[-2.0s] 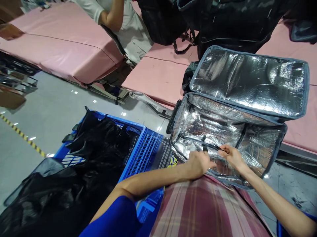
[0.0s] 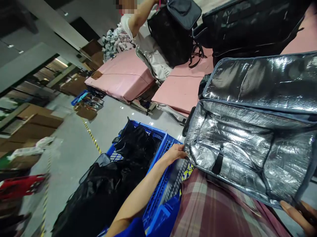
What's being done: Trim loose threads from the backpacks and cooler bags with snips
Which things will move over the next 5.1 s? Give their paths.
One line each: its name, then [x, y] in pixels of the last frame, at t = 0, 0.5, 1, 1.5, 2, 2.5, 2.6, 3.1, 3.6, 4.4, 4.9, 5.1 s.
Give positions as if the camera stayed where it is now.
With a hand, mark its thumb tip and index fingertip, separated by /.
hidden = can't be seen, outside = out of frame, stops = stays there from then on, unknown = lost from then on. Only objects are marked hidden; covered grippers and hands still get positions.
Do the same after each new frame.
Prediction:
black cooler bag with silver lining: [255, 128] [247, 139] [246, 134] [246, 127] stops
small black thread snips: hidden outside [280, 111] [265, 114] [256, 115] [265, 111] [265, 111] [270, 111] hidden hidden [261, 107] [262, 108]
left hand: [188, 156]/[188, 153] [216, 104]/[220, 100] [245, 112]/[247, 109] [236, 112]/[240, 116] [240, 108]/[240, 113] [246, 117]/[240, 118] [243, 115]/[241, 119] [247, 117]/[243, 114] [248, 115]/[249, 117] [251, 121]/[249, 122] [247, 106]/[247, 109] [246, 105]/[247, 109]

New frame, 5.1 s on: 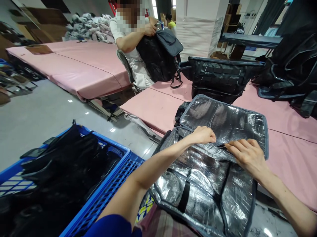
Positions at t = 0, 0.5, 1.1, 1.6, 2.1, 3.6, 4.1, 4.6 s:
small black thread snips: [224, 146] [230, 146] [233, 149] [224, 145] [215, 141] hidden [215, 137] [210, 137]
left hand: [214, 140]/[214, 143] [213, 139]/[214, 142] [225, 155]/[221, 150] [212, 157]/[210, 160] [205, 142]/[205, 143] [199, 141]/[202, 143] [200, 132]/[200, 140] [200, 135]/[198, 141]
right hand: [232, 147]/[227, 145] [237, 148]/[233, 145] [247, 153]/[239, 151] [246, 153]/[239, 149] [222, 143]/[217, 140] [212, 140]/[207, 138] [219, 141]/[218, 138] [212, 139]/[211, 137]

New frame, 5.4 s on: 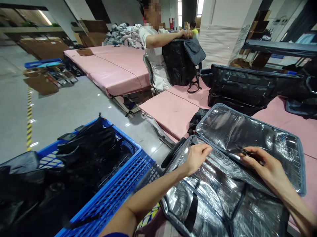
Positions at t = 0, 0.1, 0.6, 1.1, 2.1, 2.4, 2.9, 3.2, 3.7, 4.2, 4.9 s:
black cooler bag with silver lining: [230, 174] [228, 175] [228, 183] [228, 185] [226, 183] [227, 182] [227, 182] [228, 182] [228, 182] [226, 182] [234, 192]
small black thread snips: [249, 155] [251, 166] hidden hidden [253, 180] [253, 178] [248, 175] [242, 171] [244, 173] [241, 164] [266, 172]
left hand: [212, 148]/[213, 152] [217, 153]/[221, 150] [231, 167]/[227, 164] [242, 170]/[238, 170] [237, 168]/[235, 170] [237, 167]/[235, 171] [236, 165]/[236, 168] [235, 165]/[236, 168] [234, 166]/[232, 171] [215, 148]/[217, 147] [229, 155]/[230, 156]
right hand: [240, 158]/[240, 151] [245, 169]/[246, 158] [256, 187]/[247, 180] [257, 190]/[248, 183] [261, 185]/[260, 183] [260, 184]/[259, 184] [255, 180]/[255, 177] [250, 176]/[248, 175] [252, 177]/[251, 174] [255, 172]/[242, 162] [259, 174]/[262, 179]

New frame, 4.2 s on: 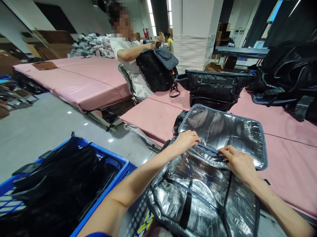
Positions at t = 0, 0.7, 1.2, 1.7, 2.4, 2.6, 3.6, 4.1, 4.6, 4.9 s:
black cooler bag with silver lining: [211, 171] [217, 177] [220, 174] [219, 172] [219, 174] [220, 174] stops
small black thread snips: [220, 153] [238, 154] [224, 148] [224, 147] [238, 153] [234, 151] [232, 152] [229, 150] [237, 156] [238, 158]
left hand: [198, 143]/[199, 142] [209, 146]/[210, 147] [211, 145]/[212, 146] [211, 145]/[212, 146] [221, 150]/[220, 151] [220, 149]/[220, 151] [220, 150]/[220, 151] [220, 149]/[219, 151] [220, 149]/[219, 150] [225, 151]/[222, 151]
right hand: [232, 156]/[221, 151] [233, 157]/[236, 161] [232, 150]/[228, 148] [230, 150]/[228, 148] [234, 155]/[235, 158] [237, 156]/[236, 150] [236, 153]/[234, 152] [234, 151]/[232, 149] [244, 157]/[240, 154] [252, 158]/[243, 155]

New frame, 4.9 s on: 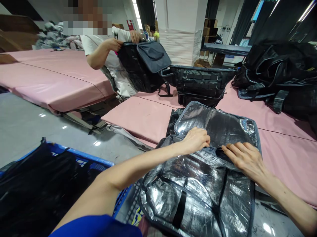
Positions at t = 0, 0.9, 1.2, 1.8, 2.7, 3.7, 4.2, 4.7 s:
small black thread snips: [220, 151] [220, 151] [219, 150] [218, 151] [211, 140] [210, 142] [212, 142] [210, 157]
left hand: [209, 145]/[206, 145] [211, 147]/[208, 148] [213, 149]/[208, 151] [212, 149]/[210, 150] [191, 136]/[191, 139] [192, 137]/[190, 143] [187, 134]/[189, 137] [195, 155]/[195, 161]
right hand: [232, 149]/[224, 147] [229, 151]/[224, 148] [229, 151]/[223, 147] [229, 151]/[222, 150] [205, 143]/[207, 147] [206, 145]/[206, 148] [208, 145]/[208, 146] [215, 160]/[210, 157]

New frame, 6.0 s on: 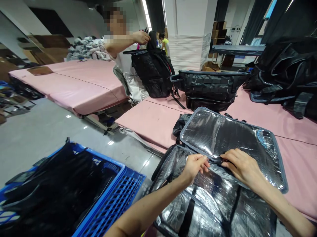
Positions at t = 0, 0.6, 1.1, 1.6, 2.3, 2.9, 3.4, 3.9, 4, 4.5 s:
black cooler bag with silver lining: [219, 176] [219, 171] [214, 167] [209, 164] [194, 161] [196, 162] [191, 162] [195, 162] stops
small black thread snips: [219, 160] [223, 161] [221, 151] [210, 143] hidden hidden hidden hidden hidden hidden
left hand: [208, 156]/[207, 163] [176, 137]/[178, 136] [177, 137]/[177, 140] [181, 140]/[181, 141] [180, 140]/[178, 140] [181, 140]/[179, 139] unknown
right hand: [224, 162]/[222, 159] [224, 163]/[223, 160] [217, 153]/[218, 150] [202, 145]/[206, 142] [174, 132]/[178, 137] [172, 133]/[175, 133] [171, 134]/[173, 137] [170, 132]/[174, 134] [171, 130]/[176, 131] [171, 131]/[176, 132]

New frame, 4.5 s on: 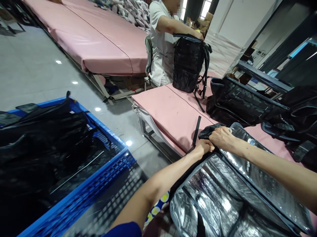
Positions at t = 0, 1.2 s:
right hand: [213, 140]/[217, 142] [255, 169]/[252, 166]

